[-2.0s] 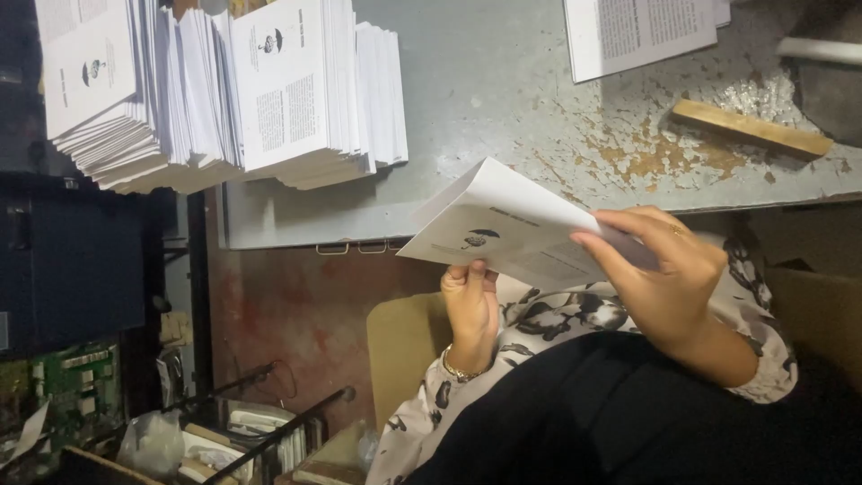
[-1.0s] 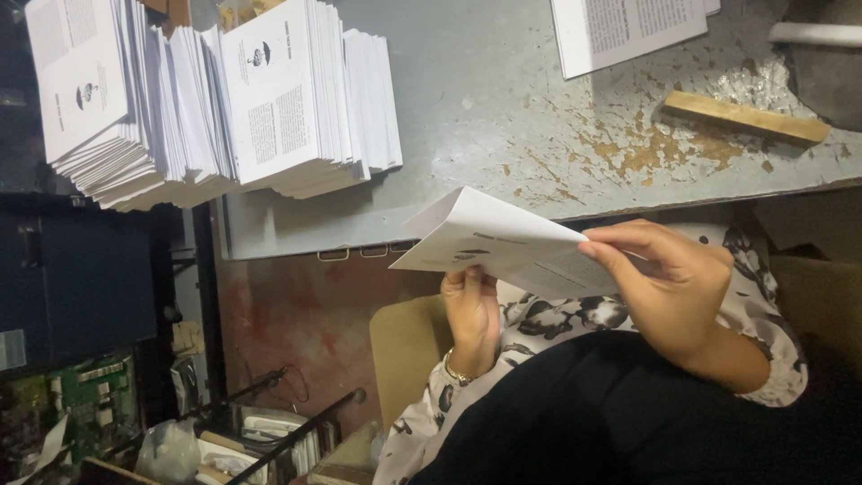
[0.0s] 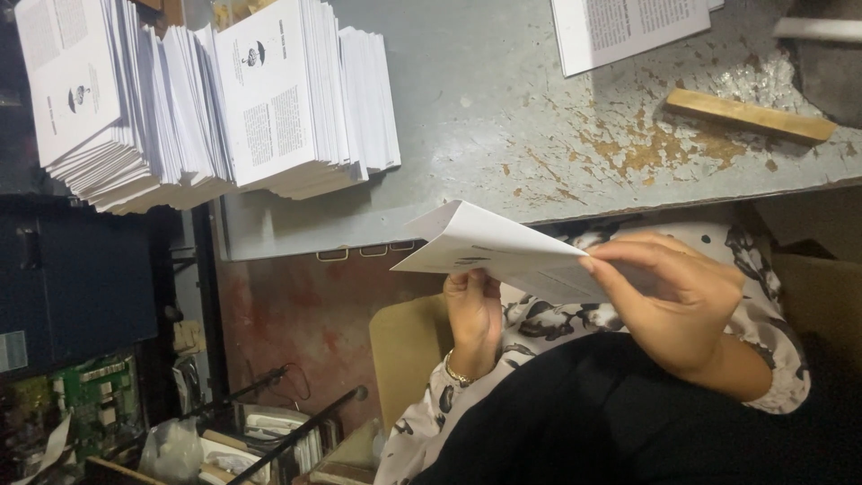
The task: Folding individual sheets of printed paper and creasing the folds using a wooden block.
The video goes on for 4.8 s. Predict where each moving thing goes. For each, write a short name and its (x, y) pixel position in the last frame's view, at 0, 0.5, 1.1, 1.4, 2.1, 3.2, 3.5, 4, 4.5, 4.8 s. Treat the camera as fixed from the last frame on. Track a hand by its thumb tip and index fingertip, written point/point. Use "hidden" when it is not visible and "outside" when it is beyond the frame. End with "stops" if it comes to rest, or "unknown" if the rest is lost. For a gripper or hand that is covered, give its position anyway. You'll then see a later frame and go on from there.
printed paper sheet: (496, 249) (530, 165) (527, 136) (524, 138) (515, 137) (518, 134) (515, 133) (517, 141) stops
wooden block: (750, 116) (750, 116) (750, 116) (750, 116) (750, 116) (750, 116) (750, 116) (691, 123) (630, 136) (656, 187)
left hand: (476, 270)/(476, 263) (483, 189)/(484, 201) (490, 159)/(489, 147) (491, 160)/(486, 146) (481, 157)/(428, 127) (515, 163)/(521, 136) (515, 161)/(531, 139) (515, 174)/(531, 145) (547, 163)/(519, 131) (561, 184)/(518, 140)
right hand: (583, 256)/(592, 250) (604, 155)/(603, 145) (581, 122)/(583, 120) (578, 125)/(576, 123) (569, 125)/(567, 122) (576, 124)/(575, 124) (577, 116)/(576, 113) (656, 136)/(649, 143) (593, 183)/(563, 153) (639, 191)/(607, 180)

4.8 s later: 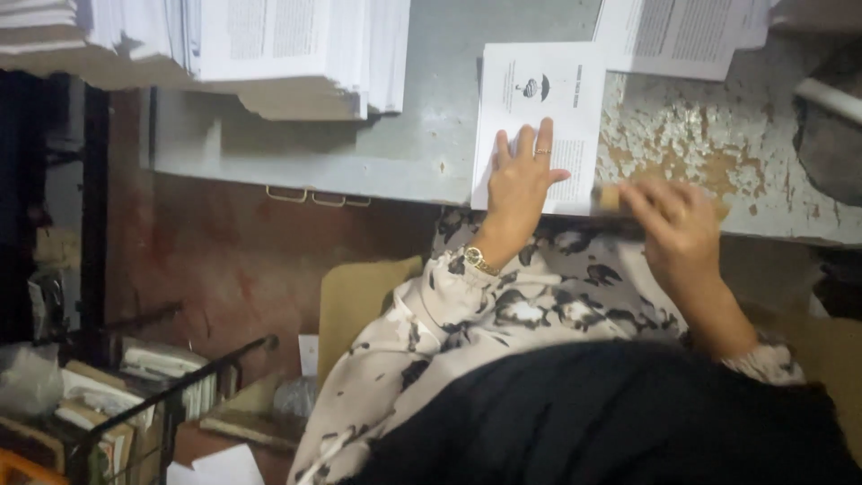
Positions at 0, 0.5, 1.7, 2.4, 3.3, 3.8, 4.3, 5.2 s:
printed paper sheet: (539, 124) (535, 140) (542, 135) (531, 145) (519, 197) (541, 185) (540, 155) outside
wooden block: (660, 202) (652, 113) (655, 141) (729, 170) stops
left hand: (566, 176)/(543, 119) (562, 193)/(537, 134) (562, 196)/(541, 128) (518, 221)/(539, 165) (271, 40)/(247, 30) (313, 14)/(301, 8) (505, 146)/(473, 73) (564, 6)/outside
right hand: (648, 203)/(628, 184) (622, 101)/(604, 94) (632, 135)/(608, 125) (669, 191)/(657, 176) (606, 219)/(605, 196) (621, 216)/(618, 192) (625, 173)/(617, 165) (613, 64)/(605, 24)

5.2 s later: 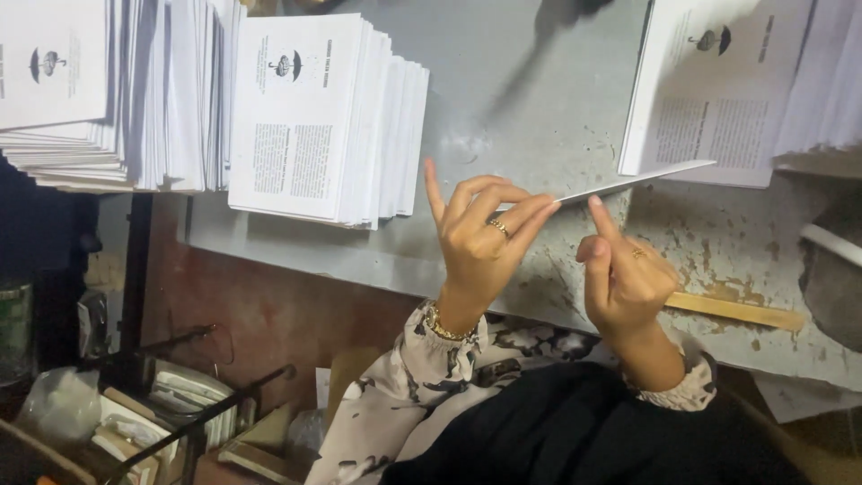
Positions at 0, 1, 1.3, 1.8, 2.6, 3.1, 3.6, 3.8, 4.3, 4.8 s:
printed paper sheet: (613, 185) (590, 248) (549, 272) (530, 265) (538, 248) (552, 228) (536, 124) (536, 119) (533, 110) (535, 110)
left hand: (554, 200)/(550, 199) (539, 245)/(535, 247) (513, 234)/(457, 191) (503, 210)/(459, 179) (454, 190)/(450, 193) (454, 186)/(487, 188) (477, 136)/(473, 137) (474, 122)/(469, 128) (498, 119)/(487, 125) (498, 122)/(488, 131)
right hand: (604, 242)/(598, 201) (635, 251)/(640, 245) (653, 274)/(655, 259) (601, 268)/(599, 267) (626, 212)/(622, 217) (659, 187)/(627, 174) (574, 142)/(575, 117) (543, 161)/(546, 124) (536, 157)/(533, 126) (537, 154)/(533, 126)

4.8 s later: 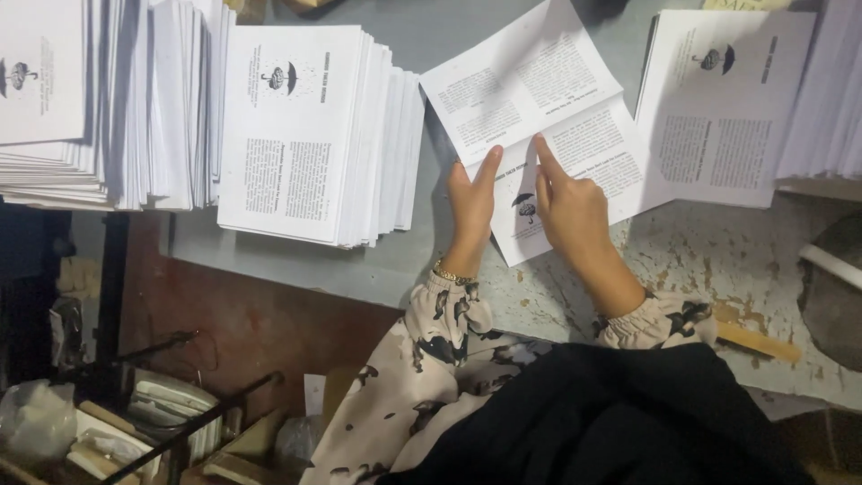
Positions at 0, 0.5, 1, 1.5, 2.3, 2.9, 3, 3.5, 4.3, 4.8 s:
printed paper sheet: (541, 131) (545, 126) (546, 127) (547, 130) (686, 135) (709, 123) (712, 121) (711, 166) stops
printed paper sheet: (285, 129) (285, 129) (285, 129) (285, 129) (285, 129) (285, 129) (285, 129) (277, 138) (536, 460) outside
left hand: (503, 140)/(490, 147) (501, 142)/(488, 149) (503, 139)/(489, 147) (504, 139)/(490, 148) (420, 322)/(432, 319) (380, 361)/(392, 355) (378, 364)/(390, 358) (347, 207)/(309, 186) (398, 449)/(400, 432) outside
right hand: (541, 173)/(538, 144) (541, 173)/(539, 144) (536, 171)/(537, 144) (537, 173)/(540, 145) (753, 190)/(800, 156) (612, 194)/(638, 142) (613, 186)/(652, 134) (585, 312)/(603, 276) (689, 444)/(727, 346) (690, 431)/(707, 418)

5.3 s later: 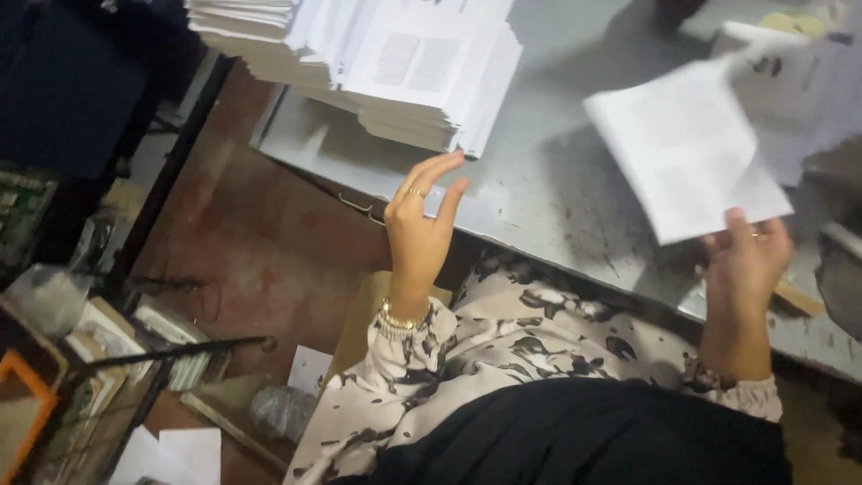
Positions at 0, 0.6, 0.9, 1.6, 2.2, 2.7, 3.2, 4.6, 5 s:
printed paper sheet: (690, 148) (732, 101) (732, 101) hidden hidden hidden hidden hidden hidden
printed paper sheet: (424, 38) (416, 32) (531, 66) (616, 278) (582, 275) (572, 270) (577, 291) (585, 222) (590, 208)
left hand: (462, 178)/(463, 161) (458, 76)/(440, 70) (449, 130)/(450, 126) (519, 233)/(495, 174) (524, 256)/(519, 217) (523, 248)/(522, 219) (533, 238)/(524, 213) (549, 272)/(537, 265) (545, 267)/(530, 251)
right hand: (729, 208)/(740, 199) (718, 235)/(728, 216) (720, 247)/(748, 212) (698, 289)/(707, 257) (640, 318)/(666, 282) (616, 330)/(628, 290) (638, 300)/(648, 280) (547, 295)/(541, 276) (575, 253)/(573, 228)

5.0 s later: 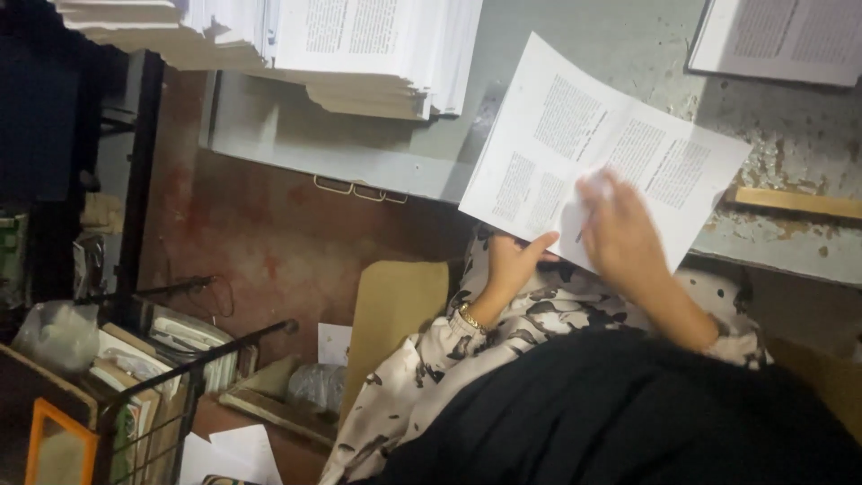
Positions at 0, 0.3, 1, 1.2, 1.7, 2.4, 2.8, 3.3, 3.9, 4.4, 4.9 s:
printed paper sheet: (603, 164) (606, 171) (602, 167) (602, 168) (594, 173) (587, 160) (657, 155) (583, 155) (563, 170) (570, 174) (590, 197)
left hand: (557, 232)/(536, 213) (561, 230)/(549, 225) (558, 232)/(543, 231) (554, 234)/(540, 233) (538, 243)/(525, 231) (518, 227)/(520, 250) (627, 266)/(656, 231) (611, 213)/(613, 169) (522, 220)/(502, 188) (538, 189)/(507, 151) (529, 231)/(521, 225)
right hand: (589, 211)/(584, 183) (614, 157)/(613, 130) (619, 152)/(614, 136) (625, 137)/(621, 118) (568, 272)/(554, 255) (586, 227)/(620, 148) (627, 224)/(664, 206) (609, 214)/(602, 190) (599, 221)/(581, 201) (603, 224)/(584, 203) (672, 248)/(699, 210)

